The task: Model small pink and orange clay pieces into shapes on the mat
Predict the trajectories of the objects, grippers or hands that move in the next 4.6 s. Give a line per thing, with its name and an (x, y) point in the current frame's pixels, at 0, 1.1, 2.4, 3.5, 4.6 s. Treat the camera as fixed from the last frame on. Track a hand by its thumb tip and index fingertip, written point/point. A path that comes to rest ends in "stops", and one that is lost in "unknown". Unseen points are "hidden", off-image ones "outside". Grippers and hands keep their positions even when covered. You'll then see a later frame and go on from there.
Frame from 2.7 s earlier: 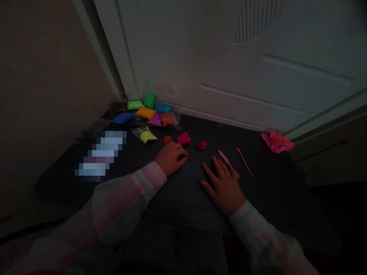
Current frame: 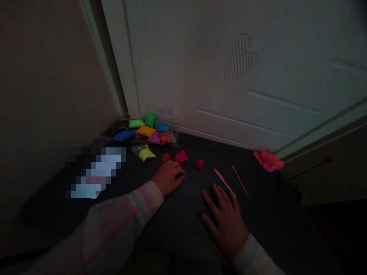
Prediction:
left hand: (184, 177)/(185, 176) (185, 177)/(185, 175) (192, 178)/(193, 177) (199, 173)/(200, 172) (201, 178)/(202, 176)
right hand: (203, 213)/(202, 191) (201, 213)/(200, 189) (207, 190)/(204, 187) (209, 173)/(207, 173) (204, 179)/(201, 181)

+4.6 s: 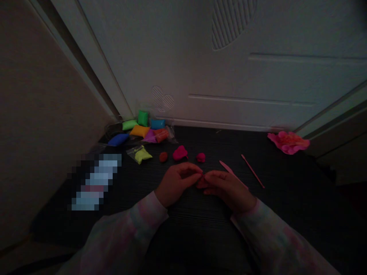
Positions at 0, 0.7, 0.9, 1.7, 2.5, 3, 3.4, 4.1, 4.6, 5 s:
left hand: (201, 176)/(202, 174) (199, 170)/(200, 172) (200, 172)/(201, 174) (203, 177)/(203, 178) (204, 181)/(205, 183) (205, 182)/(204, 183) (204, 180)/(204, 179) (202, 178)/(203, 179) (204, 181)/(205, 182) (204, 184)/(204, 184)
right hand: (204, 177)/(201, 179) (205, 176)/(202, 179) (206, 178)/(202, 178) (212, 177)/(207, 174) (210, 187)/(205, 181) (209, 183)/(207, 181) (209, 184)/(207, 185) (207, 183)/(206, 183) (206, 180)/(205, 184) (210, 182)/(207, 182)

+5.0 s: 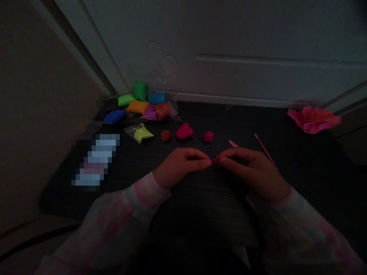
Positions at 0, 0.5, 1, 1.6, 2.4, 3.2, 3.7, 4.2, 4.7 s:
tiny pink clay bit: (214, 160) (216, 166) (216, 174) (216, 168) (217, 161) stops
left hand: (212, 164)/(211, 164) (214, 172)/(214, 172) (213, 177)/(215, 178) (214, 171)/(214, 171) (215, 165)/(213, 159) stops
right hand: (218, 162)/(215, 162) (221, 167)/(218, 170) (218, 175)/(216, 178) (217, 169)/(217, 172) (218, 163)/(218, 167) (220, 160)/(217, 163) stops

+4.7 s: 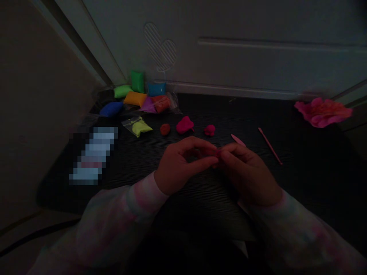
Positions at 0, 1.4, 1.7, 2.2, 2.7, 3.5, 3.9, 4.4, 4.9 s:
small pink clay figure: (210, 131) (243, 122) hidden hidden hidden hidden hidden hidden hidden
tiny pink clay bit: (218, 153) (283, 116) hidden hidden hidden hidden hidden hidden hidden
left hand: (217, 161)/(217, 151) (235, 122)/(235, 113) unknown
right hand: (221, 153)/(219, 157) (292, 119)/(287, 125) unknown

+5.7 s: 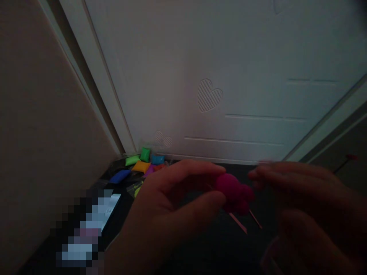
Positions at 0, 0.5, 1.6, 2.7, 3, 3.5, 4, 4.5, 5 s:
small pink clay figure: (234, 194) (227, 197) (230, 197) (229, 193) (229, 192) (229, 191) (231, 196) (225, 195) (229, 197)
left hand: (223, 196)/(226, 173) (220, 184)/(227, 173) (222, 189)/(233, 174) (228, 193)/(230, 175) (230, 193)/(229, 176) (229, 196)/(230, 174) (227, 187)/(232, 173) (223, 178)/(218, 174) (229, 185)/(221, 176)
right hand: (266, 212)/(259, 185) (250, 218)/(245, 202) (253, 214)/(246, 203) (247, 209)/(237, 192) (245, 206)/(236, 190) (244, 201)/(238, 186) (228, 217)/(229, 175) (222, 203)/(215, 173) (228, 202)/(215, 179)

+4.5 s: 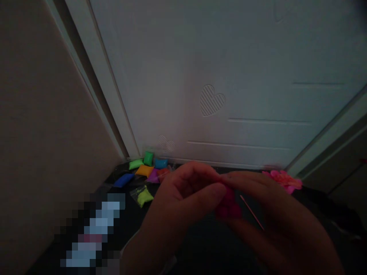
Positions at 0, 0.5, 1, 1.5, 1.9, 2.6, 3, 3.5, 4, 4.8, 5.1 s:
small pink clay figure: (228, 203) (232, 206) (208, 183) (209, 191) (212, 193) stops
left hand: (226, 188)/(221, 183) (232, 195)/(224, 185) (215, 184)/(214, 175) (215, 194)/(215, 189) (217, 190)/(216, 186) (186, 216)/(190, 215) (187, 216)/(190, 216) (186, 210)/(188, 211) (182, 207)/(185, 200) stops
right hand: (225, 212)/(217, 182) (231, 211)/(218, 188) (240, 197)/(237, 178) (232, 209)/(228, 210) (233, 208)/(230, 209) outside/(214, 268) (194, 224)/(192, 210) (188, 214)/(184, 212) (189, 212)/(185, 209) (190, 211)/(187, 209) (190, 210)/(190, 210)

